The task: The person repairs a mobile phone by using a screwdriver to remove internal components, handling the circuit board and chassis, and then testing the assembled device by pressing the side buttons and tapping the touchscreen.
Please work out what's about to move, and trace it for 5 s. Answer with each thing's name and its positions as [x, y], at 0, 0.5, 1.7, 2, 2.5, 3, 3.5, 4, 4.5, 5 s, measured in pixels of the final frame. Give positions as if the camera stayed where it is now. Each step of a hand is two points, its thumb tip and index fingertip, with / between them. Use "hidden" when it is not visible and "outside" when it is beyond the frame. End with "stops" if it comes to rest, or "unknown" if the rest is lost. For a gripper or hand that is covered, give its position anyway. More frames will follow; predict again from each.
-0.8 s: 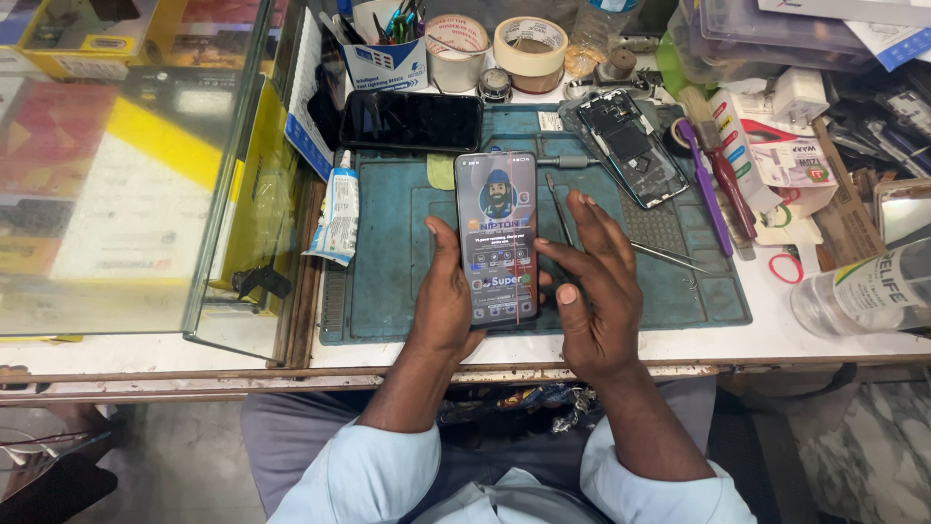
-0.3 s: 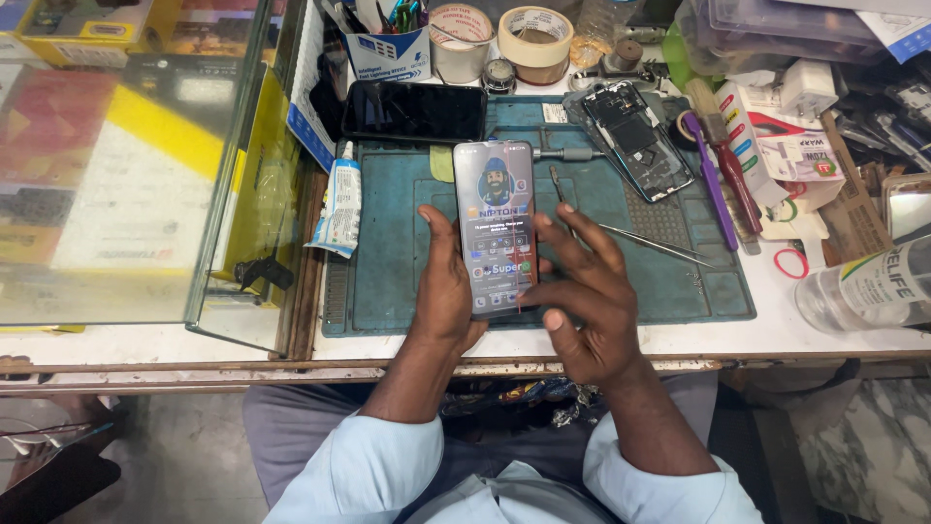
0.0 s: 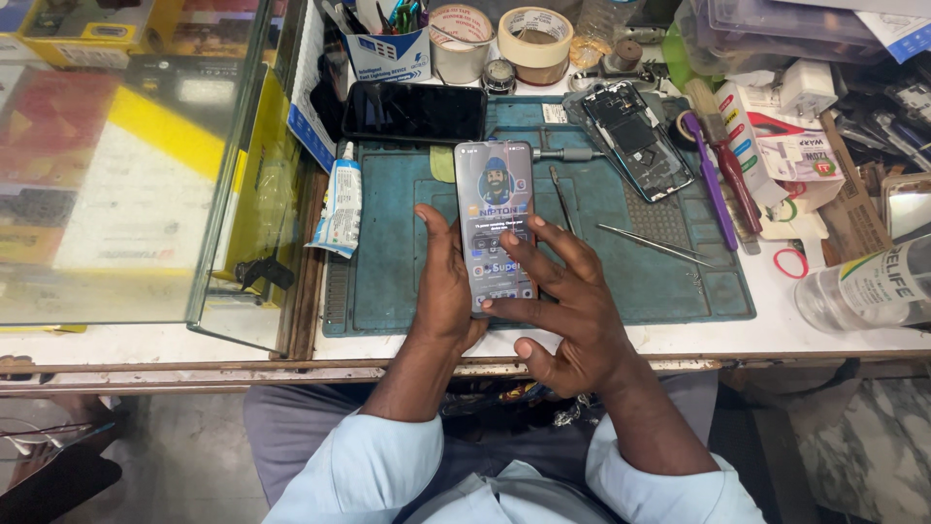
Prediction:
right hand: [515, 335]/[490, 304] [549, 302]/[517, 266] [524, 322]/[499, 282] [521, 326]/[496, 289] [543, 298]/[514, 264] [519, 296]/[510, 230] [518, 305]/[511, 224] [502, 316]/[487, 243] [535, 305]/[511, 245] [552, 297]/[519, 252]

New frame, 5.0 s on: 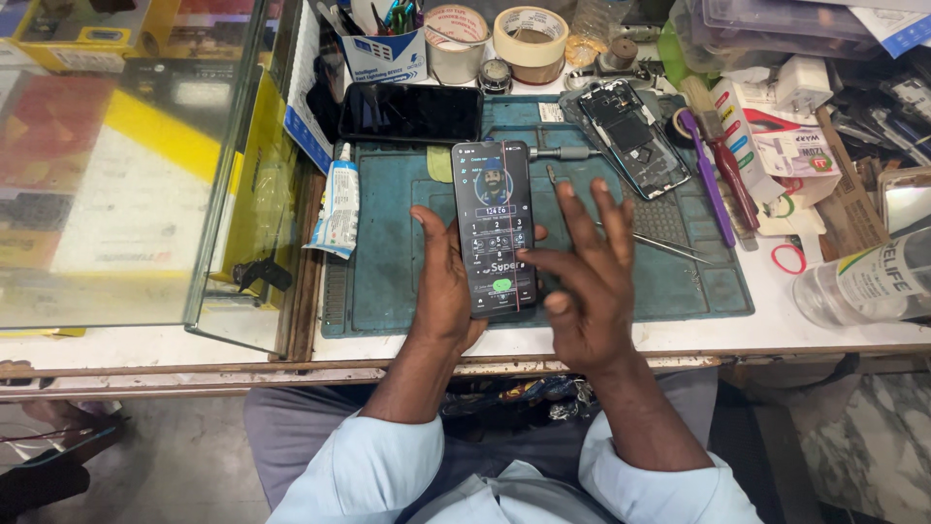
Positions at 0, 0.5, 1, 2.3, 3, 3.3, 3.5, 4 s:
smartphone with printed screen protector: [495, 227] [495, 228] [494, 227] [496, 229] [491, 228] [489, 226] [487, 225] [475, 221]
right hand: [549, 295]/[516, 251] [512, 333]/[480, 275] [530, 322]/[500, 270] [539, 267]/[528, 209] [527, 282]/[562, 196] [528, 286]/[554, 209] [519, 287]/[537, 215] [533, 282]/[530, 240]

